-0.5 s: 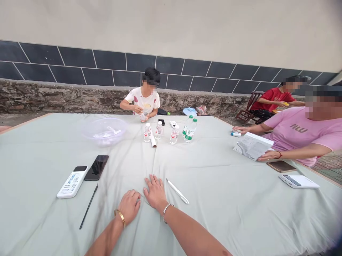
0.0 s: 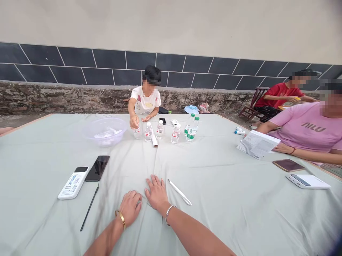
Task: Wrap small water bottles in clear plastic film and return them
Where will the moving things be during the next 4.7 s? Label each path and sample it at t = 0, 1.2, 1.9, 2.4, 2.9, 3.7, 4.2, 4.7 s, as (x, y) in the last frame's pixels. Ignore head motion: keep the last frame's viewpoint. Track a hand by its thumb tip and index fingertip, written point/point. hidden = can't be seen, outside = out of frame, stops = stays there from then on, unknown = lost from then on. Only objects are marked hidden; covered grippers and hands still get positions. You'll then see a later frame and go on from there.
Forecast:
small water bottle with red label: (137, 129) (139, 128) (141, 154) (143, 195) (135, 195) (133, 197) (142, 205) (146, 212)
white utility knife: (180, 192) (180, 192) (180, 192) (180, 192) (167, 188) (159, 203) (169, 183) (169, 183)
sheet of clear plastic film: hidden (141, 131) (142, 156) (144, 189) (136, 190) (134, 191) (140, 199) (145, 203)
right hand: (145, 188)/(146, 179) (137, 135)/(143, 134) unknown

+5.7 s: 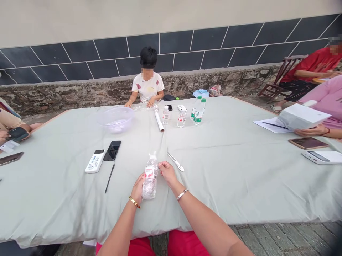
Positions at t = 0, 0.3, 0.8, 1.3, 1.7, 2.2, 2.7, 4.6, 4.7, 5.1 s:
small water bottle with red label: (150, 178) (150, 178) (147, 173) (151, 169) (148, 170) (146, 167) (146, 165) (127, 177) (123, 178) (132, 173)
sheet of clear plastic film: (151, 176) (153, 175) (151, 172) (155, 166) (154, 167) (151, 164) (149, 164) (146, 175) stops
left hand: (145, 174)/(148, 172) (149, 177)/(151, 173) (145, 172)/(148, 169) (151, 168)/(147, 165) (148, 168)/(142, 167) (146, 165)/(140, 165) (146, 165)/(139, 162) (125, 173)/(126, 172) (122, 173)/(125, 172) (134, 172)/(129, 167)
right hand: (157, 163)/(159, 167) (161, 160)/(163, 166) (161, 163)/(161, 169) (166, 161)/(164, 166) (158, 169)/(160, 174) (157, 172)/(160, 177) (156, 177)/(159, 180) (167, 174)/(168, 178) (168, 174)/(167, 176) (157, 169)/(157, 164)

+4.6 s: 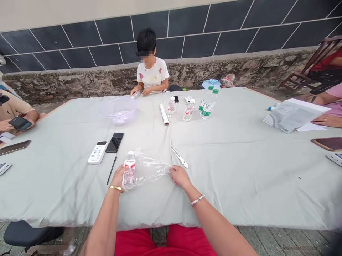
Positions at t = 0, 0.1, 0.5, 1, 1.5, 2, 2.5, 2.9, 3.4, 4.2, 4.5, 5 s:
small water bottle with red label: (129, 171) (125, 172) (134, 167) (150, 170) (168, 140) (167, 143) stops
sheet of clear plastic film: (148, 169) (147, 168) (149, 167) (165, 168) (139, 171) (136, 165) (139, 191) (137, 176) (146, 180) (147, 171) (137, 153) (119, 105)
left hand: (127, 166)/(128, 165) (124, 166)/(127, 165) (135, 166)/(132, 161) (143, 167)/(143, 170) (122, 173)/(119, 159) (129, 177)/(130, 161) (128, 188)/(126, 183) (118, 164)/(113, 166) (142, 174)/(140, 175) (149, 167)/(146, 166) (140, 147)/(135, 147) (120, 107)/(115, 108)
right hand: (170, 169)/(170, 173) (171, 169)/(170, 171) (159, 165)/(160, 159) (145, 170)/(148, 167) (162, 145)/(169, 138) (142, 183)/(140, 153) (148, 189)/(148, 186) (156, 182)/(155, 184) (150, 175)/(148, 170) (160, 168)/(157, 161) (167, 153)/(174, 143) (164, 153)/(167, 144)

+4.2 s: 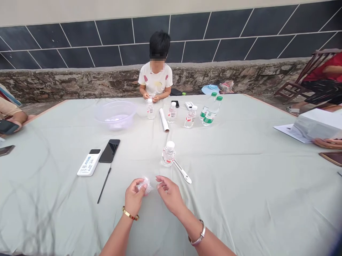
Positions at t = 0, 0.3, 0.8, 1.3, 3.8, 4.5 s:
small water bottle with red label: (168, 154) (170, 156) (167, 153) (158, 126) (152, 111) (152, 111)
small water bottle with red label: (151, 109) (151, 109) (151, 109) (151, 109) (155, 182) (155, 182)
white utility knife: (183, 172) (183, 172) (183, 172) (183, 172) (183, 172) (177, 168)
sheet of clear plastic film: (144, 186) (134, 163) (116, 109) (123, 116) hidden hidden
sheet of clear plastic film: (151, 110) (151, 110) (151, 110) (151, 110) (155, 180) (155, 182)
left hand: (147, 183)/(144, 181) (137, 159)/(132, 158) (117, 112)/(111, 112) (148, 178)/(150, 177) (151, 177)/(154, 179) (150, 176)/(153, 179)
right hand: (159, 185)/(156, 176) (167, 166)/(175, 154) (164, 164)/(168, 154) (156, 135)/(161, 129) (154, 181)/(162, 188) (181, 170)/(180, 170)

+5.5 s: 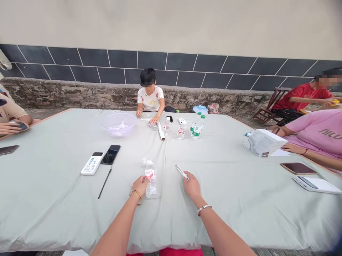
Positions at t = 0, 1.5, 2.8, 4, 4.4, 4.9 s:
small water bottle with red label: (151, 179) (150, 181) (150, 182) (128, 180) (129, 174) (129, 174)
sheet of clear plastic film: (151, 179) (154, 184) (154, 184) (145, 184) (145, 176) (139, 177)
left hand: (147, 176)/(147, 179) (145, 176)/(144, 175) (145, 175)/(142, 170) (127, 180)/(130, 172) (132, 183)/(134, 174) (135, 185)/(134, 174)
right hand: (185, 177)/(183, 172) (155, 164)/(154, 162) (168, 194)/(163, 189) (168, 182)/(161, 178) (154, 180)/(146, 178) (140, 180)/(141, 169)

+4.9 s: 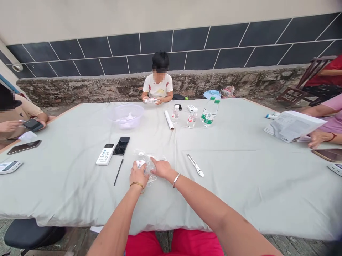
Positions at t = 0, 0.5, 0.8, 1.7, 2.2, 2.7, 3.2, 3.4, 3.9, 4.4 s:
small water bottle with red label: (141, 164) (141, 165) (142, 164) (144, 164) (145, 164) (138, 168) (133, 167) (137, 168) (148, 169) (157, 170)
sheet of clear plastic film: (150, 167) (155, 166) (157, 166) (158, 164) (158, 163) (156, 168) (155, 170) (151, 173) (156, 173) (142, 166)
right hand: (152, 170)/(152, 160) (169, 163)/(168, 164) (178, 175)/(177, 177) (109, 192)/(109, 176) (156, 166)/(157, 159) (162, 171)/(165, 162) (162, 172)/(165, 163) (157, 176)/(159, 166) (157, 174)/(158, 164) (153, 170)/(153, 168)

